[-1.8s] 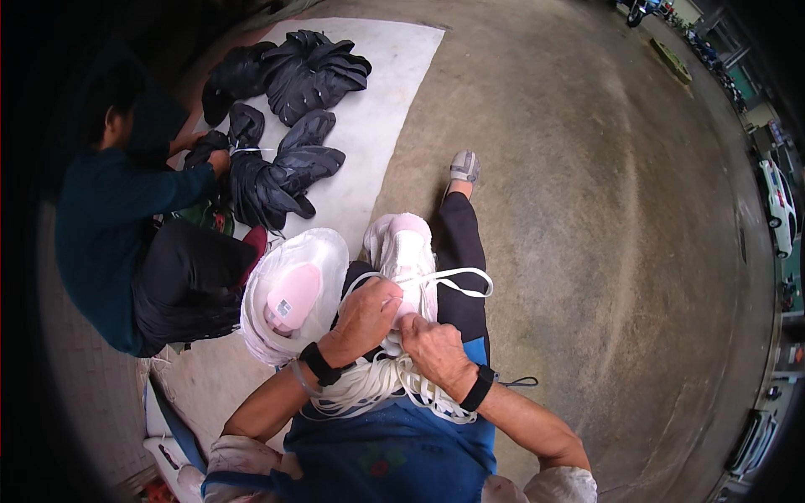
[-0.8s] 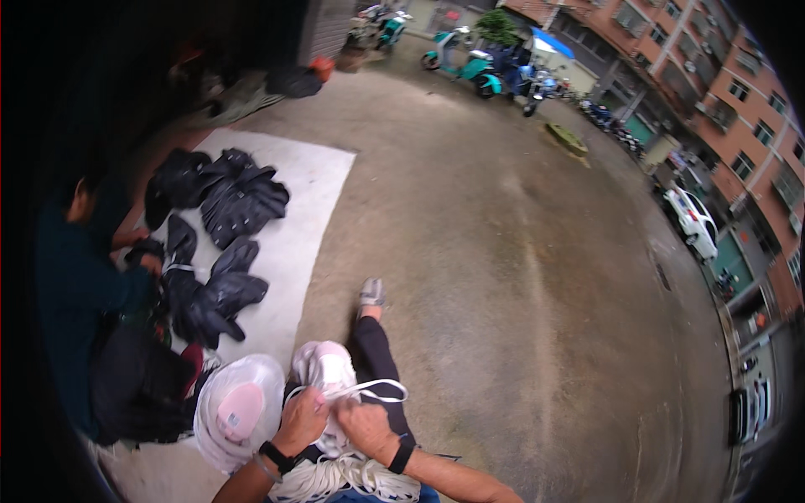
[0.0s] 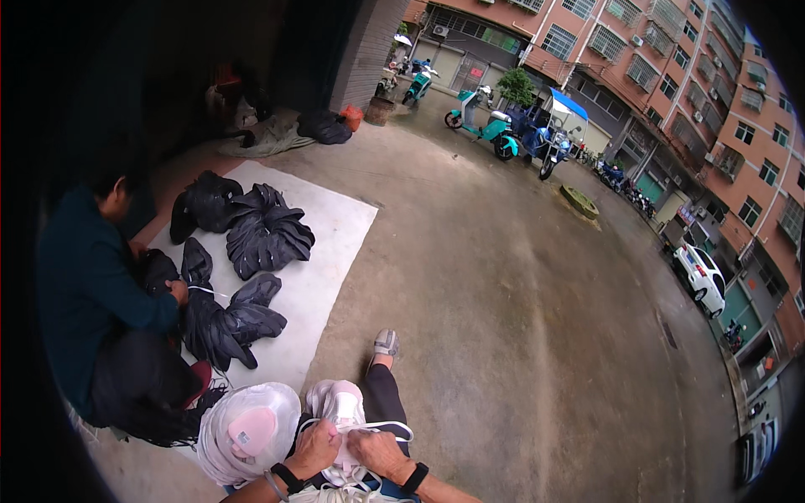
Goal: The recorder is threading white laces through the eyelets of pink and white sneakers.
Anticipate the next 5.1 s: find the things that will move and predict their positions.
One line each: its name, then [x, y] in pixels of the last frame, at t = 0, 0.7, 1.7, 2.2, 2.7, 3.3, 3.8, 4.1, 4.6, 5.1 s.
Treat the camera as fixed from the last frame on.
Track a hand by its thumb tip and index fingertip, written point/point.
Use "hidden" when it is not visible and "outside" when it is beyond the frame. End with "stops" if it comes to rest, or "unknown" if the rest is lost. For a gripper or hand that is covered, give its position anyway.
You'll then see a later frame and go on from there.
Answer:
left hand: [339, 439]/[332, 432] [401, 490]/[416, 479] [325, 434]/[325, 431] [325, 433]/[324, 428] [328, 436]/[327, 431] [331, 435]/[334, 445] [327, 433]/[329, 446] [331, 436]/[331, 448] [339, 440]/[338, 445] [332, 454]/[329, 455]
right hand: [353, 445]/[357, 442] [389, 448]/[382, 434] [356, 449]/[356, 437] [354, 450]/[358, 446] [373, 461]/[370, 463] [371, 455]/[369, 452] [361, 452]/[361, 451] [379, 448]/[381, 450] [402, 476]/[402, 474] [389, 480]/[382, 477]

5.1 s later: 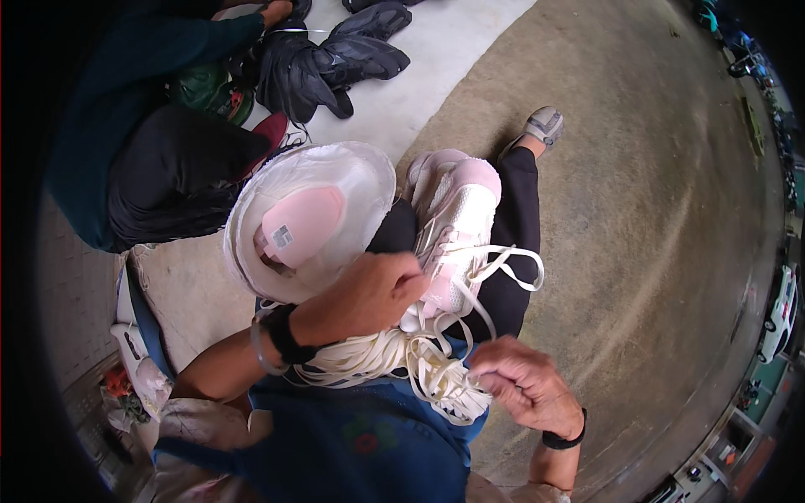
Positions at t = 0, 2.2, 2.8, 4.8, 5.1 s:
white shoelace: [468, 257] [488, 290] [463, 257] [460, 298] [479, 293]
left hand: [419, 282]/[413, 281] [443, 295]/[453, 292] [445, 290]/[456, 284] [439, 295]/[457, 292] [436, 288]/[453, 290]

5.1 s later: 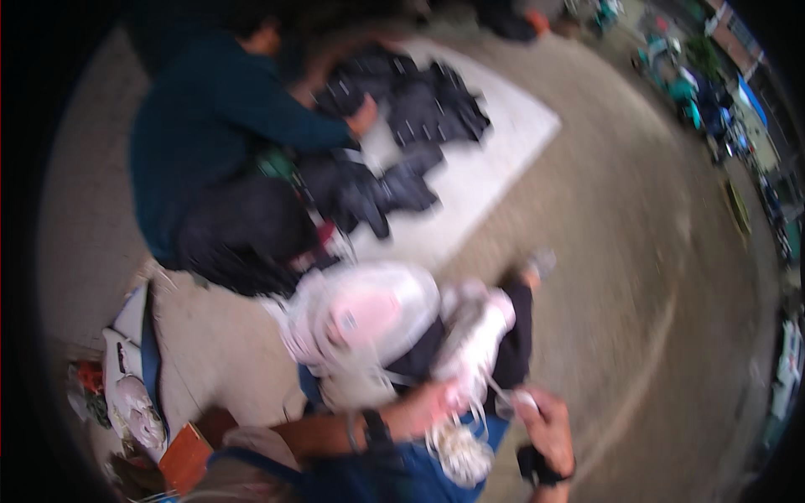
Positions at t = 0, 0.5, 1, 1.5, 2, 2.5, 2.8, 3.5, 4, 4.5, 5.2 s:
pink and white sneaker upper: [473, 342] [482, 331] [488, 308] [490, 304] [487, 310] [485, 315] [482, 319] [486, 314] [479, 319] [473, 359] [472, 347]
white shoelace: [485, 379] hidden hidden hidden hidden hidden hidden hidden hidden [472, 375] [472, 359]
left hand: [451, 379]/[463, 383] [453, 372]/[466, 368] [456, 387]/[466, 371] [458, 389]/[468, 373] [458, 391]/[469, 376] [453, 374]/[466, 369] [455, 386]/[465, 370] [455, 376]/[468, 372] [452, 372]/[463, 363] [449, 386]/[460, 384] [452, 370]/[461, 372]
right hand: [519, 404]/[513, 397] [531, 377]/[521, 374] [493, 369]/[484, 372] [488, 370]/[484, 373] [487, 378]/[484, 376] [493, 371]/[490, 365] [493, 377]/[490, 369] [499, 376]/[494, 370] [502, 370]/[498, 363] [494, 382]/[493, 377] [480, 378]/[482, 375]

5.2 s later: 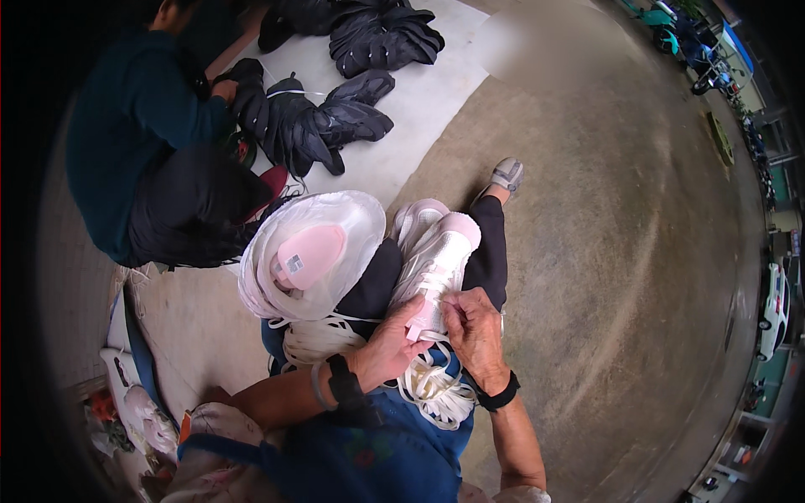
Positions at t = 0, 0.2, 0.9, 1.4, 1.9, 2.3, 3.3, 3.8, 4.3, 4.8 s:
white shoelace: [436, 284] [436, 282] [435, 281] [432, 285] [425, 281] [437, 276] [404, 318] [412, 295] [409, 288] [408, 288]
left hand: [418, 300]/[430, 300] [418, 297]/[428, 299] [417, 297]/[429, 301] [417, 298]/[427, 302] [422, 307]/[431, 306] [450, 331]/[451, 336] [412, 288]/[432, 310] [323, 306]/[334, 333] [281, 255]/[291, 276] [252, 252]/[256, 268]
right hand: [449, 306]/[450, 302] [447, 304]/[449, 301] [449, 305]/[450, 303] [444, 306]/[443, 300] [435, 300]/[431, 289] [440, 296]/[441, 286] [293, 492]/[277, 481] [452, 317]/[460, 307] [448, 314]/[454, 308] [472, 320]/[475, 315]

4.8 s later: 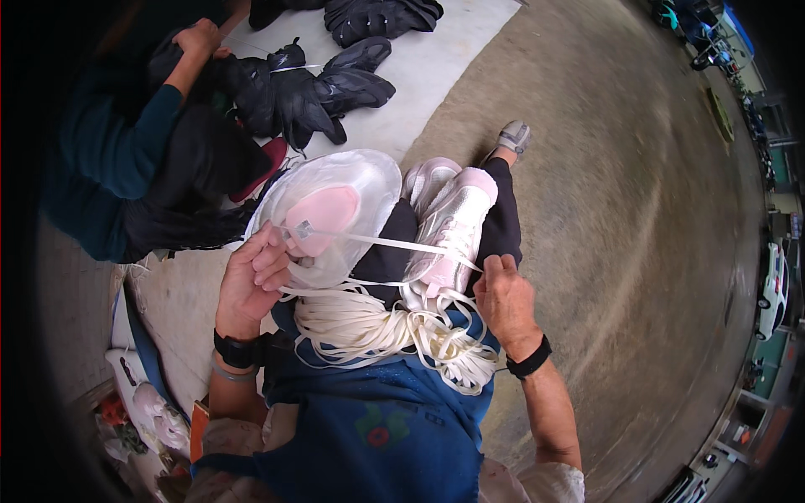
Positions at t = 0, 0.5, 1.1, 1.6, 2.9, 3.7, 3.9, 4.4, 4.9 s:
white shoelace: [425, 249] [424, 249] [425, 247] [440, 248] [442, 252] [441, 252] [443, 252] [445, 245] [451, 252]
left hand: [259, 223]/[265, 239] [158, 222]/[167, 208] [202, 223]/[215, 226] [422, 252]/[418, 245] [410, 253]/[407, 246] [425, 266]/[408, 248] [418, 259]/[408, 240] [432, 247]/[433, 239] [440, 253]/[444, 243]
right hand: [489, 281]/[492, 275] [499, 279]/[494, 286] [503, 281]/[512, 261] [458, 276]/[463, 257] [460, 277]/[466, 257] [474, 280]/[470, 261] [474, 280]/[471, 258] [458, 267]/[459, 256] [464, 265]/[462, 259]

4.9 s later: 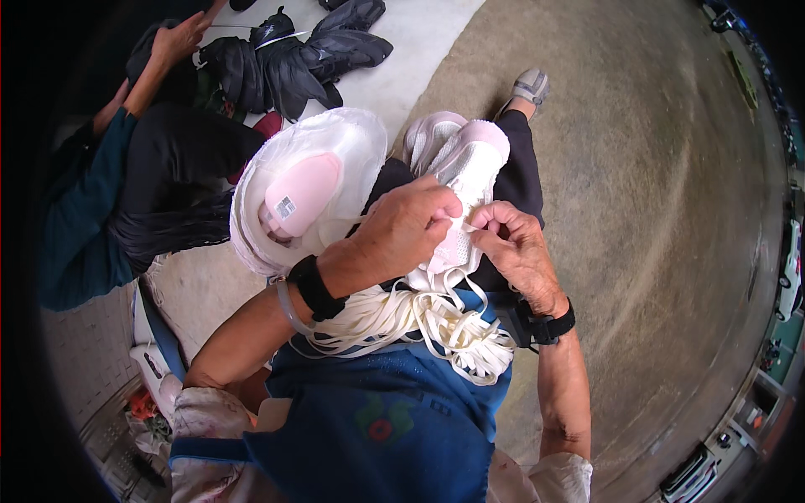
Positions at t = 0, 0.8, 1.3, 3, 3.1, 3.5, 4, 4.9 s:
pink and white sneaker upper: [463, 195] [463, 190] [457, 201] [434, 198] [431, 198] [463, 186] [455, 199] [455, 199]
white shoelace: [459, 223] [468, 222] [446, 221] [427, 213] [423, 213] [460, 214] [463, 217] [457, 220]
left hand: [446, 225]/[450, 213] [453, 224]/[456, 215] [416, 220]/[410, 216] [411, 237]/[416, 251] [412, 237]/[417, 251] [428, 242]/[448, 254] [387, 285]/[404, 265] [387, 242]/[397, 249]
right hand: [475, 237]/[473, 230] [471, 228]/[464, 217] [471, 235]/[473, 234] [449, 239]/[456, 227] [445, 239]/[452, 226] [522, 234]/[515, 239] [583, 228]/[572, 219] [483, 301]/[480, 289]

